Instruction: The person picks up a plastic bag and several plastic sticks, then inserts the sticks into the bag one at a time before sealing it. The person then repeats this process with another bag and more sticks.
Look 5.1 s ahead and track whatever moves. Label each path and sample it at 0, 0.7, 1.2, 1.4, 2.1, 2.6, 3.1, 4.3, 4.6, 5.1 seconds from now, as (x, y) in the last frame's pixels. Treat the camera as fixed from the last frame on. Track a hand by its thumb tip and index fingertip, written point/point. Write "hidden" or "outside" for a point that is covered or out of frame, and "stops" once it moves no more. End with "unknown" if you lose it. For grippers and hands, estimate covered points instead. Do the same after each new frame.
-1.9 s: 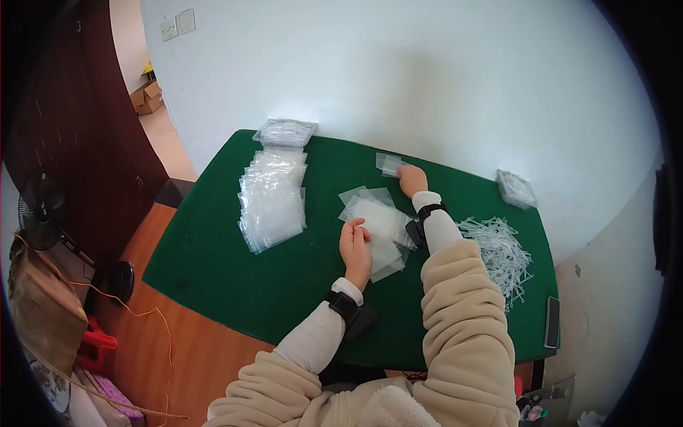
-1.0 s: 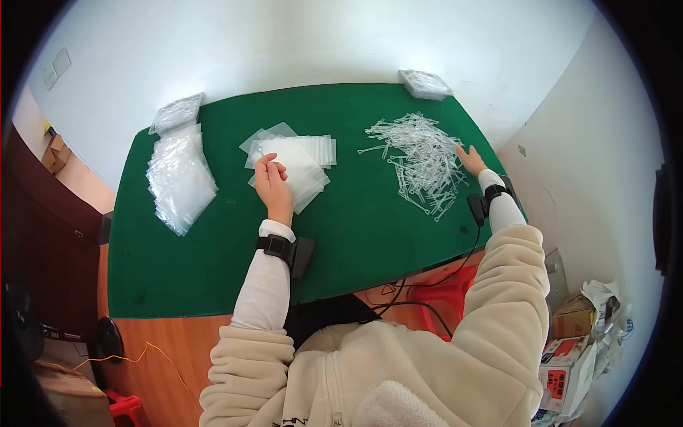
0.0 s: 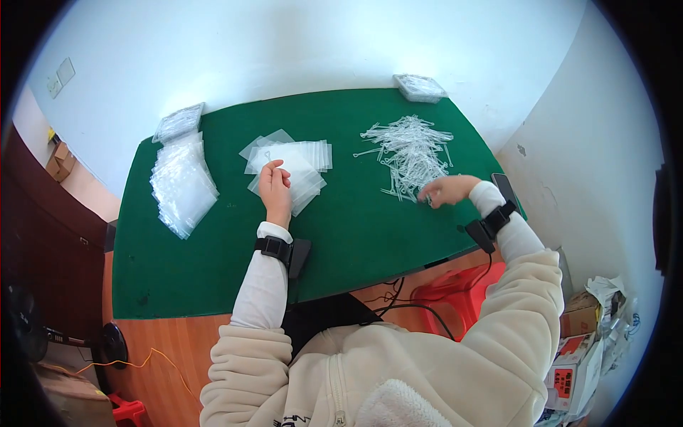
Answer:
bunch of clear plastic sticks: (269, 162) (278, 159) (302, 171) (319, 175) (321, 178) (338, 187) (318, 176) (289, 165) (299, 166) (309, 168)
clear plastic stick with loop: hidden hidden (362, 154) (359, 159) (340, 197) (340, 184) hidden hidden hidden hidden
clear plastic stick with loop: hidden hidden hidden hidden hidden hidden (358, 182) (347, 168) (347, 164) (335, 179)
left hand: (277, 169)/(283, 162) (284, 168)/(292, 162) (305, 177)/(314, 180) (325, 183)/(335, 182) (322, 181)/(331, 183) (341, 188)/(351, 193) (321, 180)/(330, 182) (294, 171)/(304, 168) (301, 172)/(312, 171) (313, 172)/(324, 173)
right hand: (435, 207)/(423, 201) (389, 186)/(379, 186) (369, 161)/(370, 157) (363, 166)/(363, 164) (341, 177)/(339, 174) (341, 176)/(340, 171) (365, 168)/(363, 162) (356, 170)/(359, 168) (358, 168)/(361, 167) (345, 183)/(346, 182)

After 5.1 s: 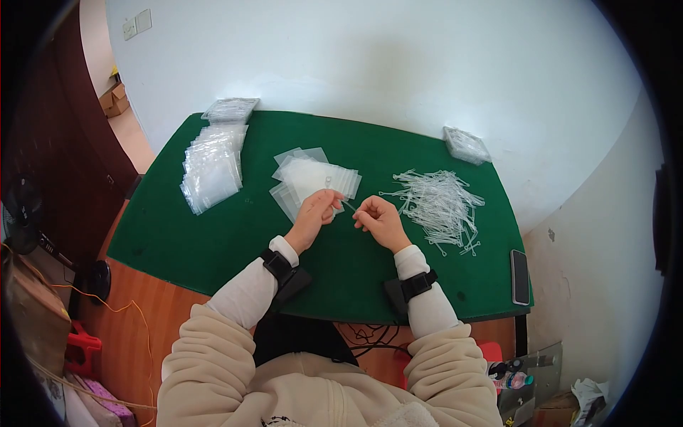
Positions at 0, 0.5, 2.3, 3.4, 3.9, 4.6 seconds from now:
bunch of clear plastic sticks: (328, 189) (323, 189) (350, 215) (354, 219) (329, 196) (335, 200)
left hand: (330, 194)/(341, 198) (336, 199)/(338, 200) (349, 218)/(358, 229) (353, 225)/(359, 231) (331, 199)/(342, 204) (336, 205)/(347, 207)
right hand: (359, 214)/(360, 214) (376, 200)/(379, 198) (363, 212)/(359, 204) (362, 212)/(362, 207) (389, 215)/(394, 214) (376, 213)/(378, 211)

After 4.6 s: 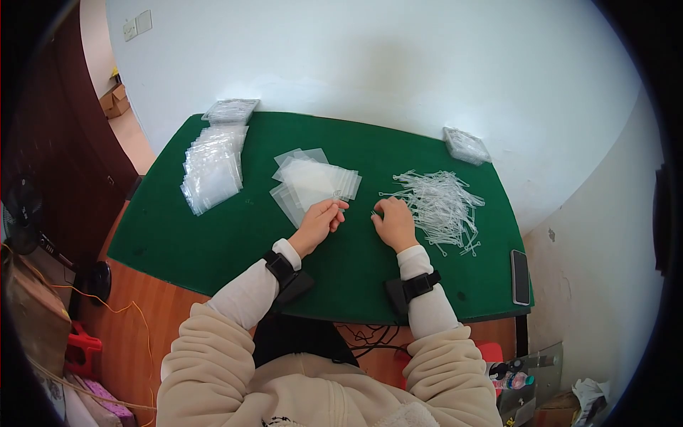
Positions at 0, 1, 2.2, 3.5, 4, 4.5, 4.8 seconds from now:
bunch of clear plastic sticks: (335, 201) (344, 208) (349, 214) (355, 223) stops
clear plastic stick with loop: (377, 213) (350, 219) (351, 226) hidden hidden hidden hidden
left hand: (337, 205)/(348, 208) (345, 219)/(346, 219) (348, 215)/(356, 228) (355, 230)/(361, 239) unknown
right hand: (376, 213)/(379, 212) (356, 224)/(356, 221) (361, 210)/(360, 206) (376, 205)/(375, 197) (395, 213)/(399, 206) (405, 215)/(406, 214) (398, 206)/(399, 206)

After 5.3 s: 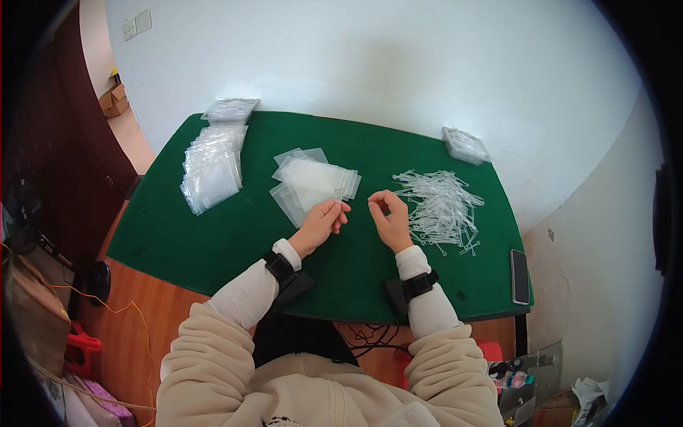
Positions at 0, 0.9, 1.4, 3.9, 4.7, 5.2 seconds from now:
bunch of clear plastic sticks: (339, 201) (349, 210) (353, 214) hidden hidden (340, 212)
clear plastic stick with loop: (380, 208) (355, 213) (357, 213) hidden hidden hidden
clear plastic stick with loop: hidden hidden hidden (385, 200) (381, 215) (374, 218)
left hand: (340, 206)/(349, 212) (348, 216)/(357, 224) (351, 220)/(358, 229) unknown
right hand: (372, 204)/(371, 200) (362, 206)/(361, 202) (362, 207)/(361, 203) (389, 206)/(390, 205) (382, 202)/(382, 196) (380, 205)/(378, 204)

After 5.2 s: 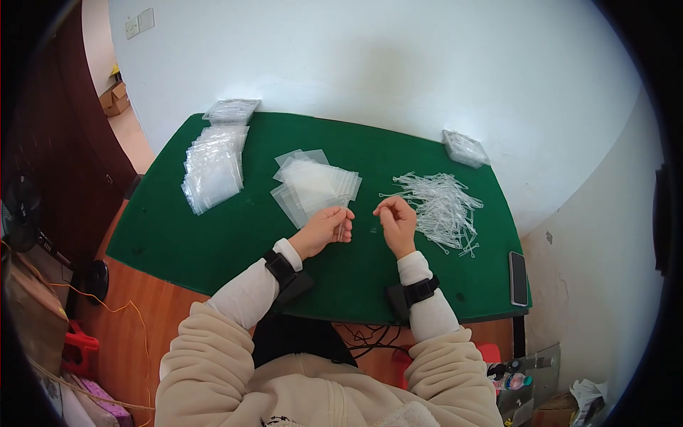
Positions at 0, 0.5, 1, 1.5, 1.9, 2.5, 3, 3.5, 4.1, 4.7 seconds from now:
clear plastic stick with loop: (376, 220) (346, 222) hidden hidden hidden hidden hidden hidden hidden hidden
clear plastic stick with loop: hidden (399, 216) (399, 216) (399, 216) hidden hidden hidden (392, 214) (360, 214) (357, 218)
left hand: (344, 211)/(352, 219) (342, 209)/(353, 214) (333, 204)/(347, 206) (333, 202)/(348, 206) (347, 209)/(355, 218) (353, 219)/(359, 229) (345, 210)/(352, 218) (345, 212)/(352, 217) (348, 219)/(355, 224) (352, 222)/(359, 229)
right hand: (382, 207)/(380, 206) (356, 222)/(354, 219) (345, 228)/(343, 220) (342, 232)/(339, 222) (368, 208)/(369, 201) (367, 209)/(366, 205) (389, 201)/(389, 199) (398, 214)/(400, 214) (364, 215)/(359, 198) (364, 214)/(364, 205)

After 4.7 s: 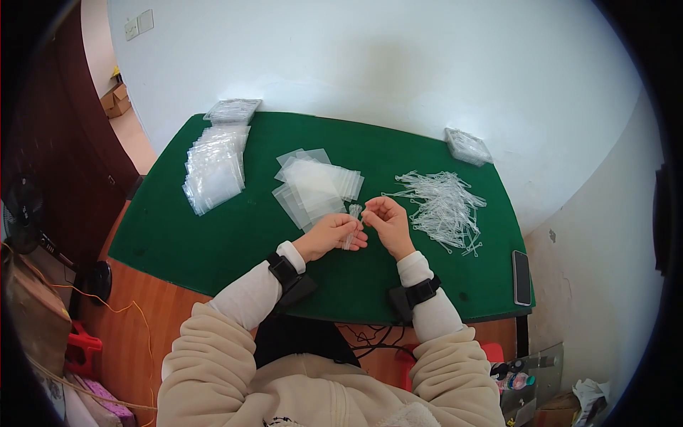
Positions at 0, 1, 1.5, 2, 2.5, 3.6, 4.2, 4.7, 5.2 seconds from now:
clear plastic stick with loop: hidden hidden hidden hidden (392, 209) (367, 222) (368, 220) (365, 218) (361, 220)
right hand: (367, 214)/(367, 205) (365, 222)/(364, 212) (418, 208)/(444, 198) (408, 212)/(408, 209) (399, 209)/(398, 209) (372, 209)/(367, 211) (371, 207)/(370, 208) (369, 208)/(366, 206) (366, 213)/(363, 209)

